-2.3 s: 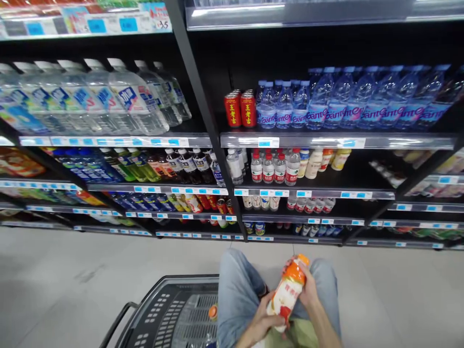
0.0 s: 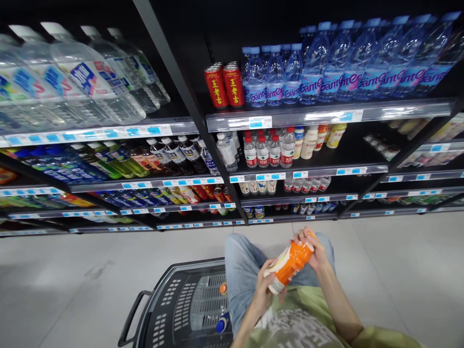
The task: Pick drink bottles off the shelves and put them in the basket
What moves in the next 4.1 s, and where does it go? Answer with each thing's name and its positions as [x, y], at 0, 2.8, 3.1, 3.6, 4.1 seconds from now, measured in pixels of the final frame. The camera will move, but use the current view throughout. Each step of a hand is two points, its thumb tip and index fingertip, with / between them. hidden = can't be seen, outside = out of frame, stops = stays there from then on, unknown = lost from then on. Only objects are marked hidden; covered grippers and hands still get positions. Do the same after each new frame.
orange and white drink bottle with orange cap: [290, 264] [282, 263] [278, 266] [270, 276] [262, 294]
left hand: [274, 274]/[279, 263] [266, 271]/[279, 277] [262, 271]/[275, 275] [268, 289]/[279, 272] [261, 306]/[270, 290]
right hand: [306, 236]/[308, 239] [293, 240]/[293, 232] [287, 250]/[283, 236] [270, 287]/[258, 250] [265, 311]/[249, 265]

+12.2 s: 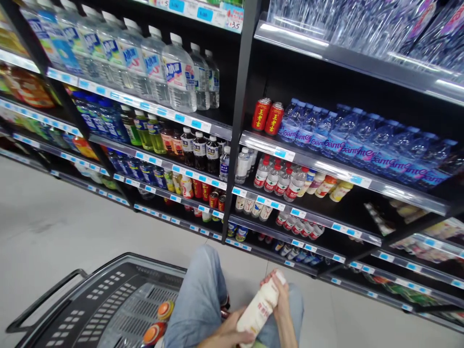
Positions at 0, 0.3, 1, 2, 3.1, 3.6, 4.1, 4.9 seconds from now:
white drink bottle with white cap: [259, 309] [259, 316] [260, 297] [260, 297] [263, 295] [261, 294] stops
right hand: [274, 274]/[274, 277] [281, 273]/[278, 282] [284, 259]/[282, 268] [282, 256]/[282, 262] [292, 255]/[287, 256] [292, 256]/[288, 257] [291, 254]/[285, 254] [290, 253]/[283, 252]

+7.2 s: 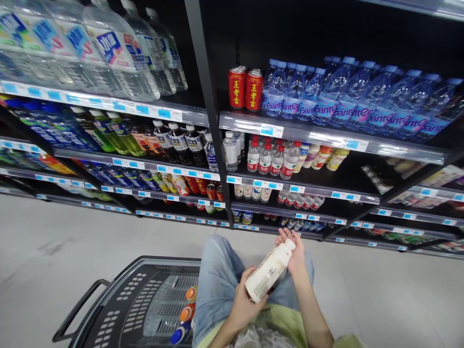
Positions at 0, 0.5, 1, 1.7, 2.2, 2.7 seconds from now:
white drink bottle with white cap: [269, 271] [265, 268] [264, 264] [263, 261] [263, 270] [253, 302]
left hand: [263, 297]/[255, 268] [262, 291]/[257, 275] [256, 284]/[260, 273] [250, 275]/[251, 273] [258, 297]/[260, 279] [244, 295]/[253, 280]
right hand: [290, 231]/[286, 230] [288, 230]/[284, 231] [287, 230]/[283, 230] [286, 228]/[281, 227] [268, 247]/[270, 238] unknown

